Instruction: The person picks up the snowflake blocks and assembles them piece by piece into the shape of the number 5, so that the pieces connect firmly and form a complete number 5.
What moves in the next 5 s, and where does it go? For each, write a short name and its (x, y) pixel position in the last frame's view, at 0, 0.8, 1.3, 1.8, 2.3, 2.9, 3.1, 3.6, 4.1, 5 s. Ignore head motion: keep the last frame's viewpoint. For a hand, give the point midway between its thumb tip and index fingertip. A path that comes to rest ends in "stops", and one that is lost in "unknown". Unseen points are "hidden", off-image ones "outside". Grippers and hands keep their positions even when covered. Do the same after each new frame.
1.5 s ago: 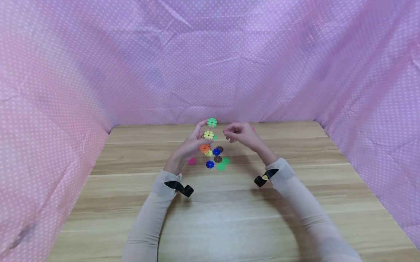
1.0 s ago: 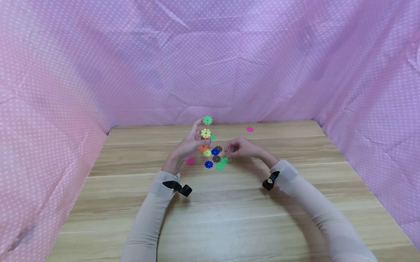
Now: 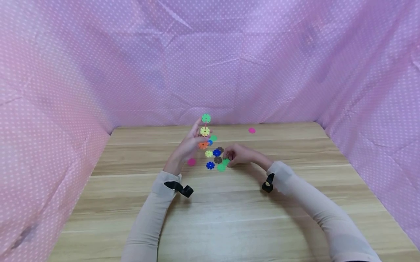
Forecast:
green snowflake block: (226, 162) (225, 156) (221, 141) (214, 139) stops
right hand: (225, 164) (225, 156) (220, 140) (214, 138) (211, 141) stops

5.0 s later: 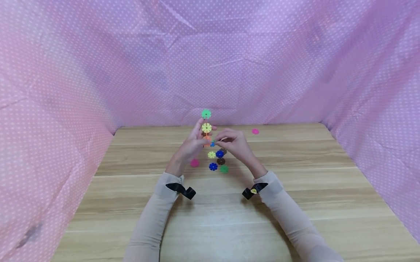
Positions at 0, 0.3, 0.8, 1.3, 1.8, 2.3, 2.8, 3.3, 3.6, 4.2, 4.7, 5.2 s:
dark blue snowflake block: (220, 154) (220, 154) (220, 154) (220, 154) (220, 154) (220, 154) (220, 154) (221, 155) (224, 146) (221, 139) stops
right hand: (213, 142) (213, 141) (213, 141) (214, 140) (212, 141) (220, 143) (217, 155) (220, 156) (222, 145) (221, 138) stops

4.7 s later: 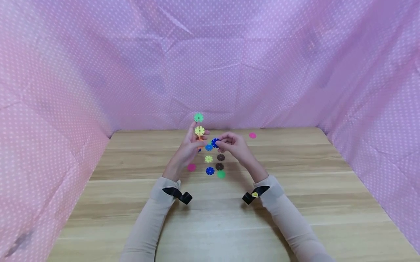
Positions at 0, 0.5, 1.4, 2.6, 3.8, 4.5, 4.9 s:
right hand: (216, 143) (215, 143) (214, 142) (213, 143) (218, 173) (219, 176) (221, 174)

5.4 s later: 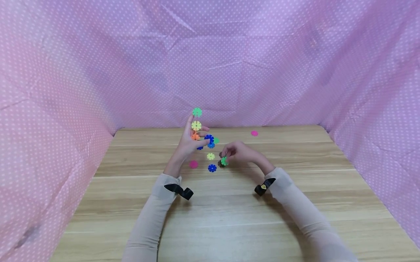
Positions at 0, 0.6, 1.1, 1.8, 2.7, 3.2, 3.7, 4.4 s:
green snowflake block: (224, 161) (220, 143) (218, 140) (217, 139) (217, 139) (215, 137) stops
left hand: (200, 125) (199, 127) (199, 128) (200, 129) (202, 127) (201, 123) (207, 130) (208, 129)
right hand: (223, 160) (221, 143) (218, 141) (217, 139) stops

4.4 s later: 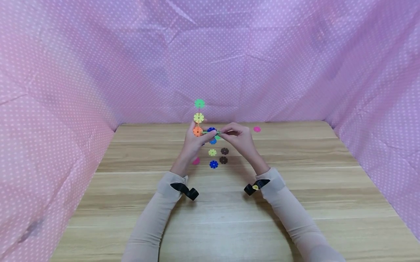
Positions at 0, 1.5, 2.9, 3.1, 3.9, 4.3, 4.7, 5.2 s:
green snowflake block: (205, 132) (197, 128) (198, 130) (199, 130) (197, 129) (197, 129) (198, 130) (200, 131)
brown snowflake block: (223, 160) (223, 160) (223, 161) (224, 162) (223, 132) stops
left hand: (210, 125) (201, 122) (203, 123) (204, 123) (202, 123) (202, 122) (203, 123) (206, 124)
right hand: (218, 133) (222, 155) (222, 163) (223, 163) (222, 131) stops

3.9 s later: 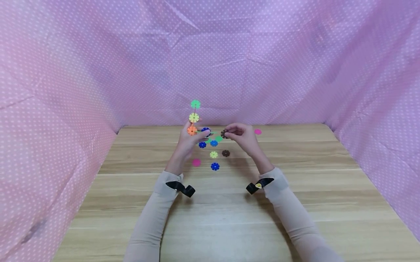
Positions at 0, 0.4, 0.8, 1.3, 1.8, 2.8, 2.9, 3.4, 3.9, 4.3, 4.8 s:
multicolored snowflake block assembly: (194, 118) (194, 118) (195, 118) (198, 118) (198, 118) (198, 114) (198, 114) (200, 112) (203, 112) (201, 113) (182, 117)
green snowflake block: (199, 131) (199, 131) (200, 132) (202, 133) (202, 134) (200, 130) (200, 130) (201, 128) (199, 126) (199, 127) (179, 130)
dark blue snowflake block: (205, 132) (206, 131) (207, 132) (209, 133) (209, 133) (206, 132) (205, 131) (207, 130) (205, 130) (205, 130) (185, 133)
brown snowflake block: (224, 134) (221, 133) (221, 134) (223, 134) (223, 135) (220, 135) (218, 136) (218, 136) (217, 137) (216, 136) (196, 138)
left hand: (203, 125) (203, 124) (205, 125) (207, 126) (208, 126) (192, 118) (192, 117) (201, 125) (202, 124) (202, 124) (181, 127)
right hand: (224, 133) (221, 131) (221, 132) (222, 132) (222, 132) (220, 132) (218, 133) (218, 134) (216, 135) (218, 133) (217, 154)

